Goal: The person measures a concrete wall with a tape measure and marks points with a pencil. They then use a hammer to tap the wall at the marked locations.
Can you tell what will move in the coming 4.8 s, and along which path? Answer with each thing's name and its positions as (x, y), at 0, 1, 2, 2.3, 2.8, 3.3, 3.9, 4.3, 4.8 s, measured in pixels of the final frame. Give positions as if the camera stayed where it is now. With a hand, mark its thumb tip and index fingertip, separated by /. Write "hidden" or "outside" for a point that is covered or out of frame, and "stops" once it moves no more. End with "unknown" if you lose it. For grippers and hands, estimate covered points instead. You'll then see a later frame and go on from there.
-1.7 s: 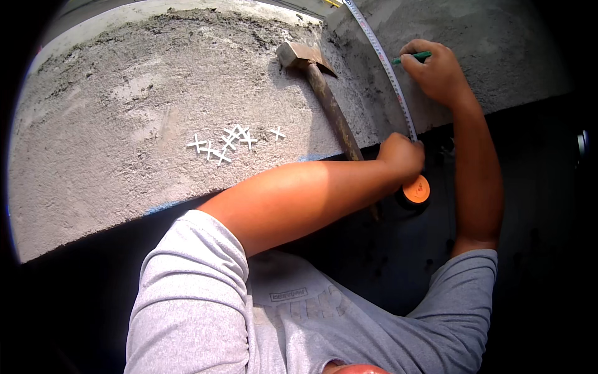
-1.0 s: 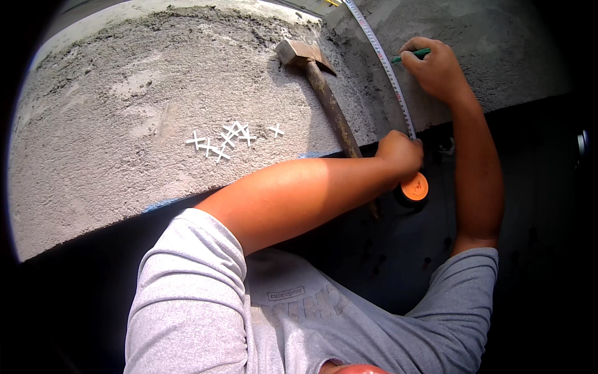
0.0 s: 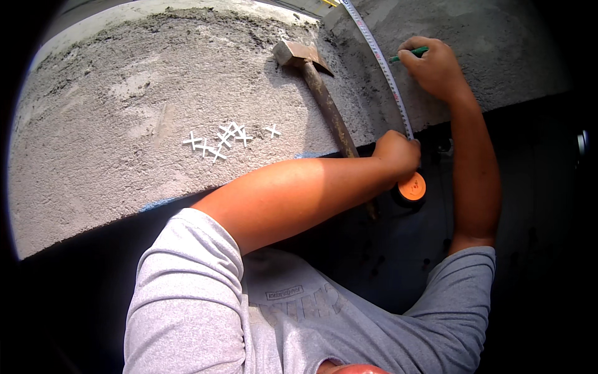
orange and black tape measure: (410, 188) (410, 189) (365, 275) (336, 317) (276, 351) (201, 283) (212, 252) (233, 247) (215, 268)
green pencil: (409, 54) (417, 51) (393, 222) (359, 248) (306, 292) (316, 308) (318, 310) hidden hidden
left hand: (416, 139)/(407, 161) (416, 140)/(408, 160) (333, 208)/(368, 192) (232, 293)/(303, 239) (210, 334)/(257, 301) (169, 240)/(201, 261) (208, 217)/(218, 233) (234, 223)/(240, 232) (235, 283)/(218, 240)
right hand: (404, 54)/(404, 53) (412, 47)/(410, 48) (336, 270)/(377, 208) (304, 310)/(336, 231) (286, 331)/(279, 283) (326, 264)/(326, 259) (321, 312)/(318, 317) (318, 305)/(317, 309) (342, 214)/(336, 211)

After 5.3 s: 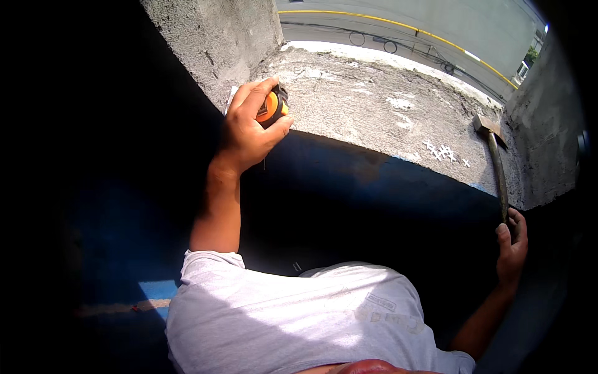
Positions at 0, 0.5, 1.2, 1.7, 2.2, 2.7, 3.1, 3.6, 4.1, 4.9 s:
orange and black tape measure: (270, 106) (252, 98) (248, 94) stops
wooden-handled hammer: (498, 171) (498, 171) (499, 174) (500, 176) (503, 179) (498, 172) (500, 175) (498, 176) (497, 175) (484, 134)
left hand: (287, 120)/(276, 81) (258, 102)/(261, 77) (231, 273)/(224, 220) outside (239, 300)/(238, 275) (391, 130)/(377, 106) (394, 133)/(380, 110) (391, 134)/(379, 111) (389, 134)/(378, 112) (389, 117)/(372, 92)
right hand: (504, 225)/(507, 211) (504, 226)/(508, 211) (502, 224)/(507, 214) (502, 225)/(506, 216) (498, 224)/(506, 213) (493, 191)/(505, 174) (497, 186)/(504, 168) (493, 189)/(502, 169) (493, 187)/(502, 171) (487, 153)/(496, 150)

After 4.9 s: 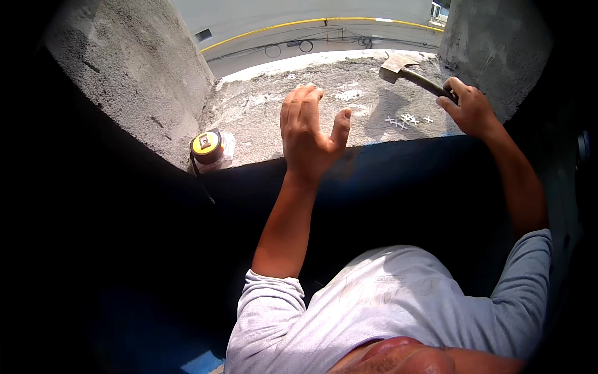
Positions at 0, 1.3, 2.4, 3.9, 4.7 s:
wooden-handled hammer: (432, 87) (331, 129) stops
left hand: (347, 112)/(322, 96) (390, 214)/(379, 209) (416, 209)/(407, 213) (400, 219)/(395, 219) (402, 228)/(396, 230)
right hand: (442, 101)/(448, 95) (410, 210)/(414, 207) (429, 346)/(435, 346) (429, 330)/(427, 333) (412, 341)/(408, 344)

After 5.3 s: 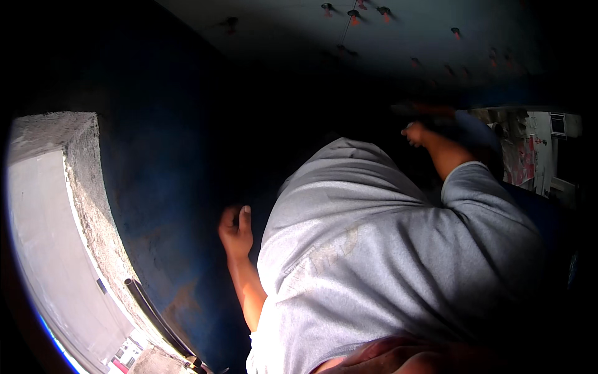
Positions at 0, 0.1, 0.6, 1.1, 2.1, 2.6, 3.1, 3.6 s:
left hand: (246, 208)/(245, 212) (244, 208)/(243, 212) (246, 210)/(246, 213) (252, 203)/(252, 208) (253, 201)/(251, 205) (242, 208)/(246, 209) (246, 213)/(247, 217) (132, 251)/(113, 251)
right hand: (401, 130)/(405, 134) (398, 128)/(402, 132) (384, 103)/(387, 105) (404, 101)/(407, 101) (415, 108)/(418, 113) (402, 91)/(405, 95) (405, 91)/(409, 95) (469, 10)/(479, 9)

